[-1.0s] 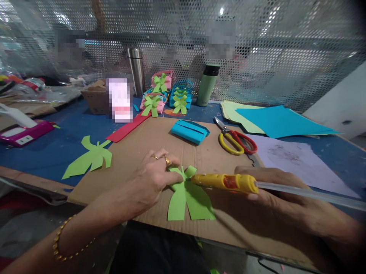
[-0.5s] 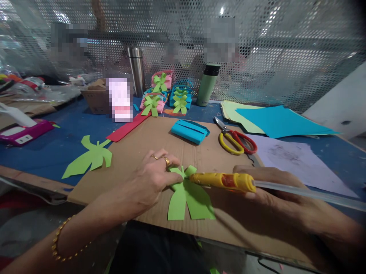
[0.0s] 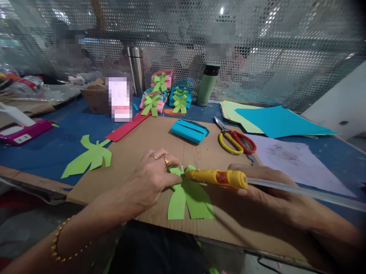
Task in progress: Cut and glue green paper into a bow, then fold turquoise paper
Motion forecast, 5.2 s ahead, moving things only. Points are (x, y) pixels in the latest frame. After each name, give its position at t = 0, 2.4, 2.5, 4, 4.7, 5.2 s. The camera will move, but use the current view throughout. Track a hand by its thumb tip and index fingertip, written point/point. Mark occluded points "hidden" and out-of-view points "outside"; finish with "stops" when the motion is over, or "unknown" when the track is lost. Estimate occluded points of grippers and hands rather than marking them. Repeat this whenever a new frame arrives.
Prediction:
yellow hot glue gun: (219, 178) (224, 165) hidden (228, 168) (233, 166) (232, 164)
green paper bow: (188, 191) (185, 191) (184, 193) (186, 186) (179, 182) (185, 174)
left hand: (172, 175)/(183, 183) (200, 242)/(202, 218) (186, 236)/(190, 218) (207, 238)/(211, 216) (211, 223)/(206, 218) (197, 200)/(208, 204)
right hand: (233, 188)/(240, 198) (249, 184)/(230, 180) unknown

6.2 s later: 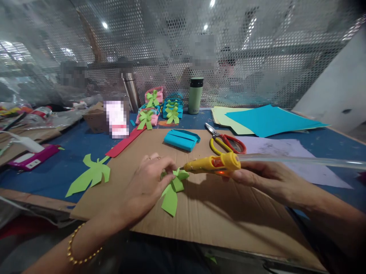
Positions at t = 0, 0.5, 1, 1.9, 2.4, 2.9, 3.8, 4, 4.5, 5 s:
yellow hot glue gun: (214, 164) (211, 166) (212, 166) (204, 171) (200, 173) (204, 170) (206, 167) (203, 173) (197, 174) (197, 173)
left hand: (171, 172)/(175, 173) (173, 171)/(179, 171) (174, 172)/(180, 170) (160, 171)/(166, 172) (161, 178)/(172, 176) (162, 179)/(171, 178) (159, 181)/(171, 180) (152, 181)/(170, 181) (153, 182)/(171, 184) (155, 184)/(174, 182)
right hand: (228, 174)/(217, 177) (226, 177)/(211, 173) (226, 176)/(213, 173) (220, 182)/(207, 178) (215, 183)/(218, 187) (218, 180)/(222, 185) (219, 178)/(214, 180) (216, 180)/(219, 189) (211, 177)/(226, 191) (211, 175)/(224, 188)

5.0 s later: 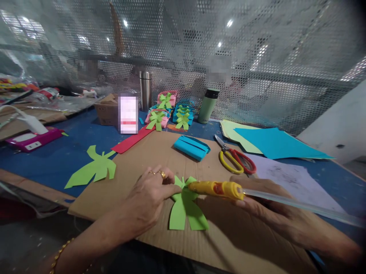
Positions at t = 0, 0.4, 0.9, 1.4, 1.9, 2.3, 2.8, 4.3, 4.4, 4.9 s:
right hand: (240, 195)/(245, 210) (233, 194)/(242, 211) (237, 196)/(240, 211) (238, 196)/(237, 207) (232, 194)/(244, 211) (235, 194)/(244, 211) (240, 197)/(245, 213) (242, 201)/(240, 212) (241, 201)/(240, 210) (238, 199)/(246, 214)

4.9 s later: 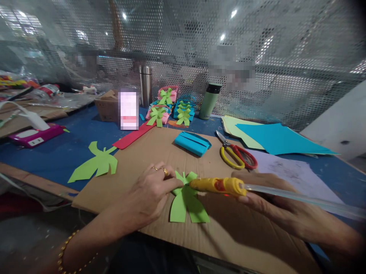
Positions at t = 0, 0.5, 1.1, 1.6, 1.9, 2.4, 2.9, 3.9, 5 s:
yellow hot glue gun: (218, 185) (218, 182) (223, 181) (338, 175) (326, 193) (299, 186) (335, 211) stops
green paper bow: (186, 194) (186, 194) (186, 194) (183, 195) (184, 194) (184, 197) (189, 195) hidden (183, 164)
left hand: (166, 186)/(184, 188) (165, 188)/(185, 187) (166, 187)/(185, 189) (172, 177)/(168, 180) (174, 182)/(164, 186) (179, 186)/(166, 191) (178, 189)/(171, 192) unknown
right hand: (239, 192)/(246, 207) (238, 195)/(231, 197) (242, 193)/(236, 197) outside/(326, 185) (331, 202)/(314, 184) (298, 188)/(286, 180) (302, 177)/(288, 165) unknown

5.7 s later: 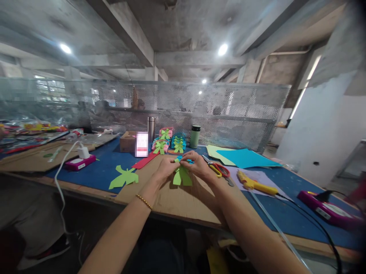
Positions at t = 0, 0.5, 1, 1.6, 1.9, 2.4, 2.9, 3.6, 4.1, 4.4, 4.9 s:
right hand: (181, 162)/(180, 162) (181, 163)/(180, 163) (182, 162)/(180, 163) (182, 162)/(179, 163) (183, 160)/(180, 162) (181, 162)/(181, 166) (185, 162)/(181, 162) (186, 162)/(183, 161) (188, 163)/(183, 161) (189, 161)/(184, 159) (182, 161)/(185, 166)

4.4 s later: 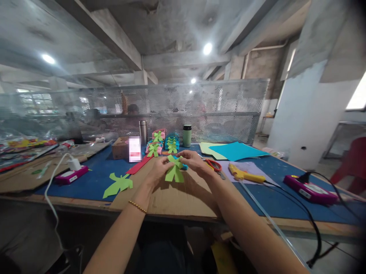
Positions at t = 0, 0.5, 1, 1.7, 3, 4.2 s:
right hand: (181, 160)/(176, 158) (173, 161)/(177, 165) stops

